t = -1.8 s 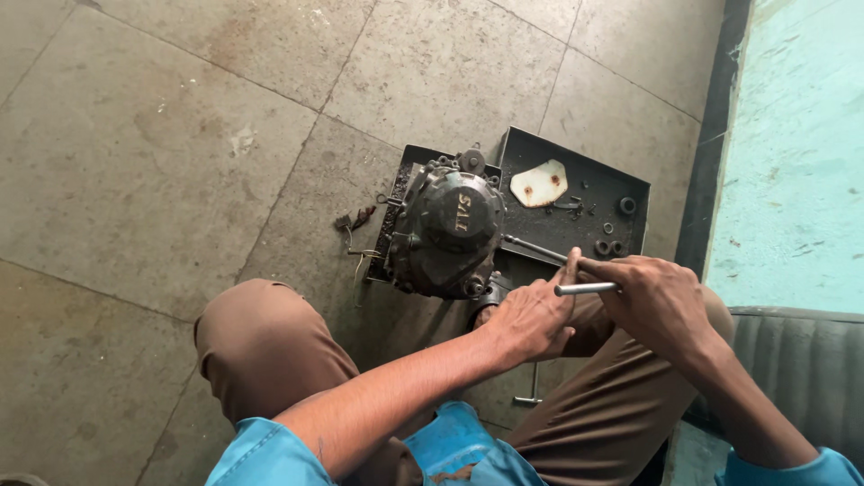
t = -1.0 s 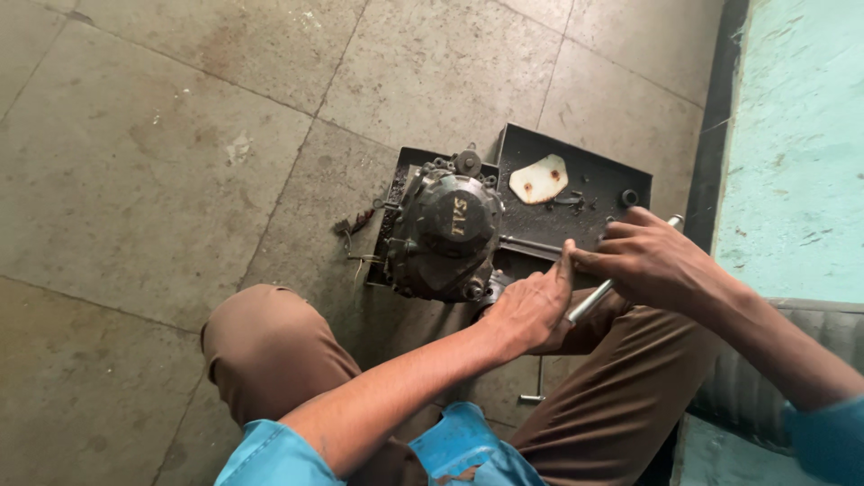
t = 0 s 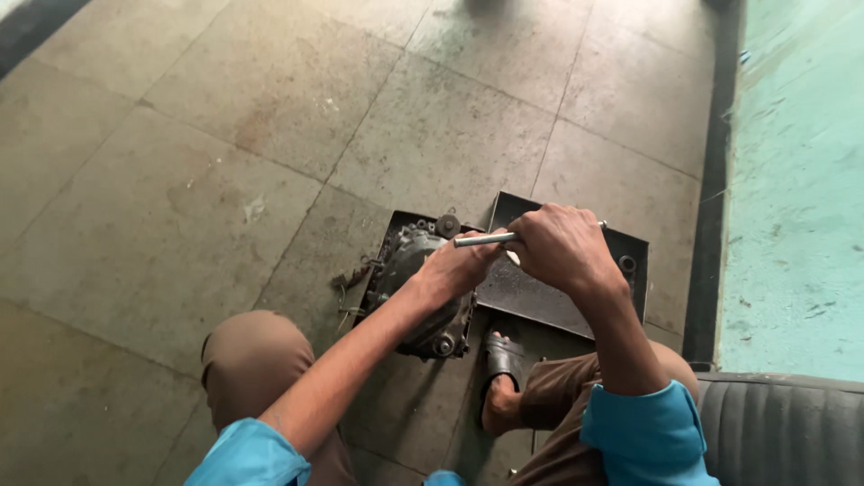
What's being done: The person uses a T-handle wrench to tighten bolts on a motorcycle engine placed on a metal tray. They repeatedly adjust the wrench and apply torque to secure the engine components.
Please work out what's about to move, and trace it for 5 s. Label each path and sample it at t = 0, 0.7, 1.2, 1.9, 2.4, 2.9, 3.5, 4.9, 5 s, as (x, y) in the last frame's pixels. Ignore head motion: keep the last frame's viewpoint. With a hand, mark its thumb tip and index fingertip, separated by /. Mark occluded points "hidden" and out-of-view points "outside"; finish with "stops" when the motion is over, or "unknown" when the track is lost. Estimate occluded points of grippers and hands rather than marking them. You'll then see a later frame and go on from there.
metal T-handle socket wrench: (510, 240) (512, 239) (485, 206) (488, 185) (460, 199) (460, 199) (500, 189) (492, 212) (492, 211)
left hand: (497, 245)/(502, 238) (493, 249)/(506, 233) (488, 235)/(487, 239) (486, 215)/(484, 218) (457, 225)/(458, 228) (468, 226)/(459, 232) (488, 205)/(490, 217) (480, 220)/(482, 221) (478, 218)/(481, 221)
right hand: (515, 242)/(516, 242) (526, 238)/(515, 236) (498, 188)/(509, 214) (494, 186)/(516, 192) (478, 189)/(494, 196) (474, 189)/(488, 194) (483, 179)/(515, 194) (469, 205)/(499, 200) (465, 199)/(496, 198)

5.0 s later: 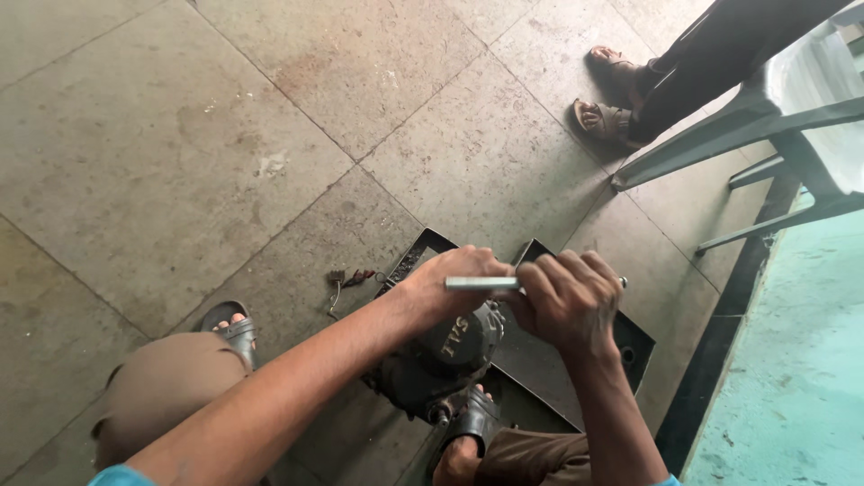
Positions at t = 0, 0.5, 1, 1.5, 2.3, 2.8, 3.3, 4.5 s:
metal T-handle socket wrench: (513, 283) (513, 237) (497, 247) (488, 268) (480, 293) (489, 300) (525, 279) (484, 344)
left hand: (489, 278)/(490, 282) (503, 260)/(508, 264) (478, 260)/(487, 252) (479, 260)/(471, 265) (478, 267)/(480, 283) (479, 268)/(479, 272) (517, 262)/(520, 271) (450, 339)/(468, 316)
right hand: (495, 266)/(532, 279) (497, 232)/(528, 253) (475, 245)/(503, 256) (439, 288)/(476, 244) (411, 297)/(439, 272) (442, 263)/(461, 282) (476, 249)/(495, 260) (438, 365)/(444, 353)

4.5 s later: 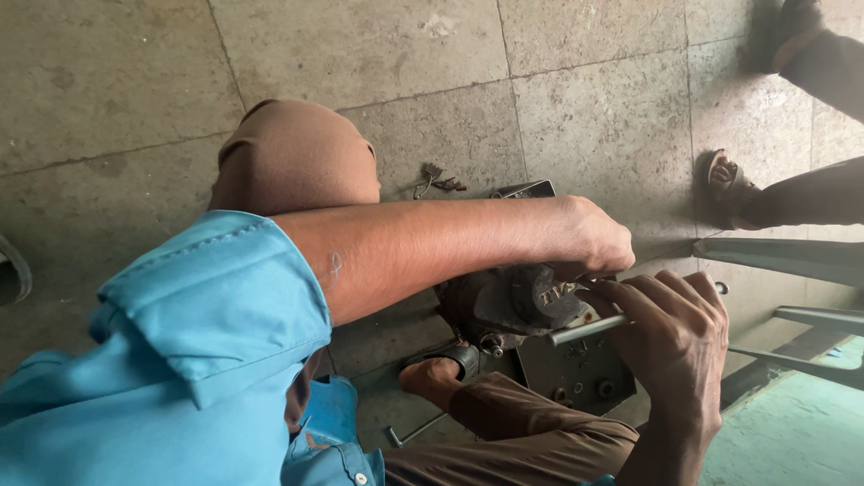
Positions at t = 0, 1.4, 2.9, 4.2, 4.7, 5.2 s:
metal T-handle socket wrench: (614, 308) (620, 257) (576, 317) (563, 282) (564, 353) (549, 352)
left hand: (558, 279)/(585, 273) (594, 255)/(587, 260) (519, 294)/(549, 288) (546, 267)/(535, 265) (504, 341)/(528, 328) (489, 335)/(518, 329)
right hand: (586, 297)/(605, 292) (620, 225)/(642, 256) (566, 327)/(556, 308) (561, 261)/(568, 271) (573, 357)/(566, 339) (543, 352)/(541, 340)

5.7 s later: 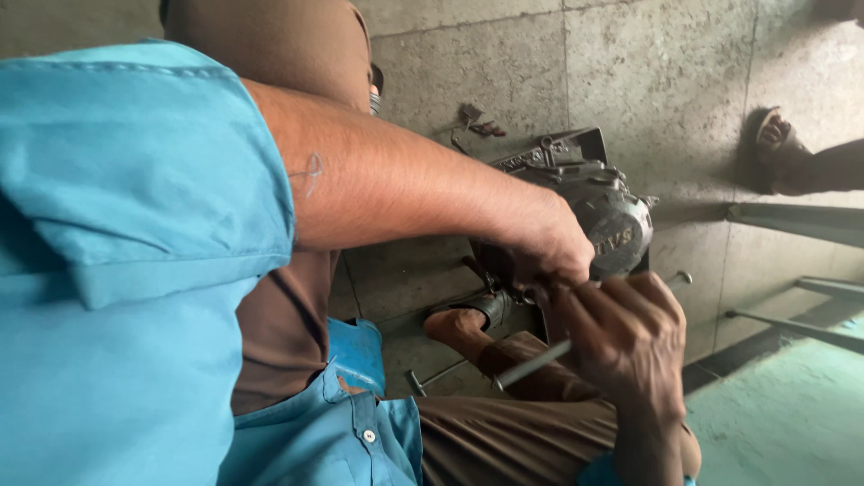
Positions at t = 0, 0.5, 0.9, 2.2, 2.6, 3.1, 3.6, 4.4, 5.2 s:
metal T-handle socket wrench: (570, 324) (567, 286) (582, 335) (556, 340) (548, 341) (598, 355) (579, 347) (574, 336) (615, 342)
left hand: (510, 284)/(546, 279) (515, 274)/(538, 288) (520, 307)/(550, 308) (501, 315)/(519, 311) (520, 299)/(521, 303) (565, 329)/(571, 334) (559, 325)/(557, 322) (552, 304)/(560, 307) (594, 315)/(611, 333)
right hand: (549, 294)/(561, 293) (576, 269)/(578, 300) (589, 346)/(591, 319) (543, 362)/(552, 338) (569, 345)/(584, 339) (614, 385)/(617, 349) (604, 377)/(604, 353) (601, 349)/(611, 351) (639, 363)/(633, 355)

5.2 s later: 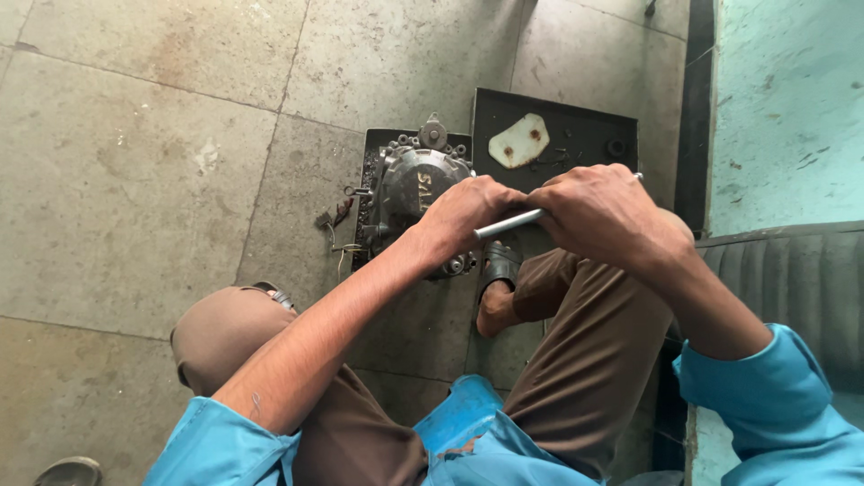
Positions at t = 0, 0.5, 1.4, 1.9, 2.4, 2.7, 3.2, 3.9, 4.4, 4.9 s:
metal T-handle socket wrench: (529, 215) (529, 219) (507, 206) (526, 206) (527, 195) (543, 175) (525, 156) (528, 135) (533, 133) (542, 137)
left hand: (508, 218)/(530, 208) (512, 217)/(520, 211) (502, 217)/(501, 216) (513, 206)/(511, 204) (542, 201)/(541, 183) (547, 188)/(547, 168) (534, 176)/(540, 173) (524, 163)/(530, 140) (519, 160)/(524, 152) (524, 170)/(522, 156)
right hand: (541, 211)/(540, 208) (542, 218)/(534, 214) (506, 210)/(521, 194) (509, 232)/(503, 167) (521, 205)/(499, 150) (530, 188)/(507, 132) (533, 166)/(520, 124) (529, 129)/(507, 62) (537, 117)/(513, 98) (521, 140)/(555, 127)

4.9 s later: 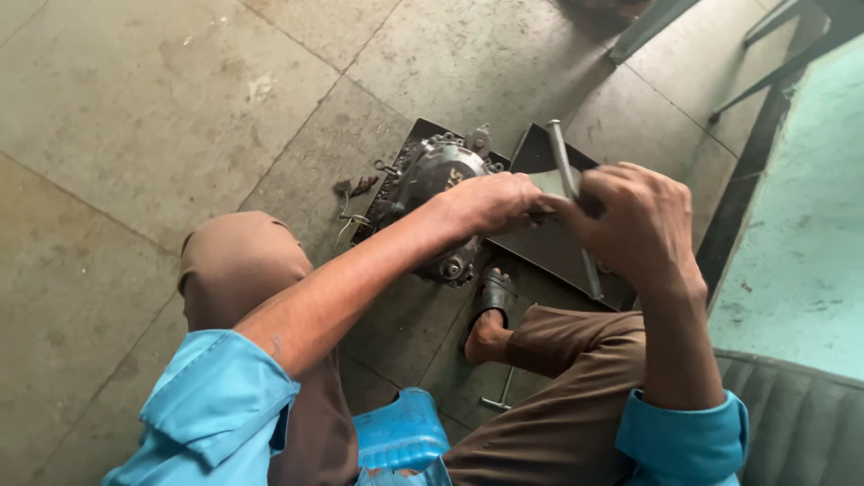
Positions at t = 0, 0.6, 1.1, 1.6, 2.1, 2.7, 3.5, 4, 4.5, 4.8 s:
metal T-handle socket wrench: (567, 205) (602, 188) (598, 155) (580, 159) (560, 169) (553, 162) (556, 153) (566, 137) (544, 129) (544, 133)
left hand: (534, 226)/(537, 211) (577, 215)/(575, 205) (586, 174)/(576, 171) (573, 179)/(572, 173) (549, 178)/(554, 168) (540, 183)/(533, 189) (534, 174)/(544, 175) (545, 158)/(550, 155) (532, 150)/(528, 151) (531, 155)/(528, 156)
right hand: (551, 203)/(587, 205) (601, 193)/(617, 193) (606, 154)/(618, 156) (589, 161)/(594, 157) (572, 170)/(570, 160) (544, 153)/(583, 174) (556, 152)/(575, 163) (569, 120)/(581, 135) (540, 118)/(559, 129) (541, 122)/(557, 130)

